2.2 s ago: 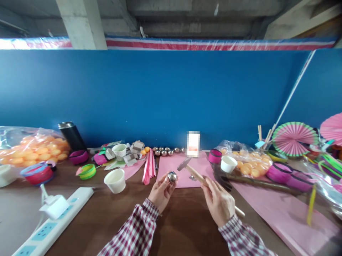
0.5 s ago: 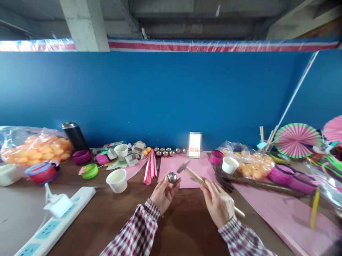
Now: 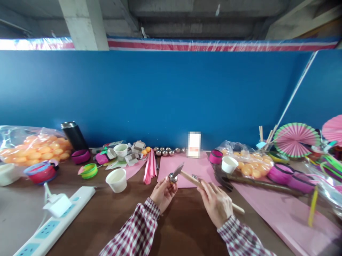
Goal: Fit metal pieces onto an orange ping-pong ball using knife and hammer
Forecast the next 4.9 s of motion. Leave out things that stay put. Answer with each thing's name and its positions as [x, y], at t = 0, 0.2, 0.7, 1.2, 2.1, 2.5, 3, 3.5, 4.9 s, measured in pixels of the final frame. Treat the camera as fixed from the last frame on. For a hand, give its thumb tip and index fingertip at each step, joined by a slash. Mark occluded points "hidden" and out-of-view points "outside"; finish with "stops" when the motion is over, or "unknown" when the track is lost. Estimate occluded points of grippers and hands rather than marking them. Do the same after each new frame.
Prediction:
left hand: [169, 177]/[171, 178] [168, 177]/[170, 178] [168, 177]/[173, 178] [169, 178]/[173, 179] [170, 179]/[169, 172] stops

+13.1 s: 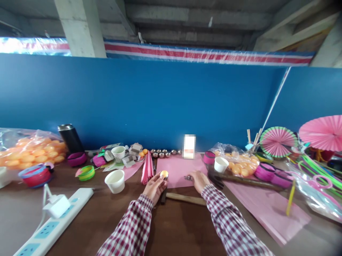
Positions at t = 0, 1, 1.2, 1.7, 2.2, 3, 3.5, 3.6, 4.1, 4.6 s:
orange ping-pong ball with metal cap: [164, 175] [166, 175] [166, 175] [166, 176] [171, 177] [184, 181] [186, 185] stops
left hand: [164, 176]/[163, 173] [166, 177]/[165, 173] [166, 177]/[164, 173] [166, 178]/[164, 173] [173, 180]/[169, 172] [184, 182]/[183, 176] [186, 185]/[187, 181] stops

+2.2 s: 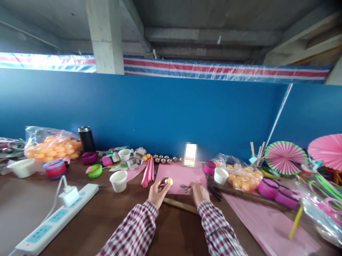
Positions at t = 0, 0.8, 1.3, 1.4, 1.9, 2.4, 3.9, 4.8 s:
orange ping-pong ball with metal cap: [169, 182] [180, 187] [182, 191] stops
left hand: [170, 184]/[167, 178] [180, 188]/[180, 183] [181, 190]/[183, 187] stops

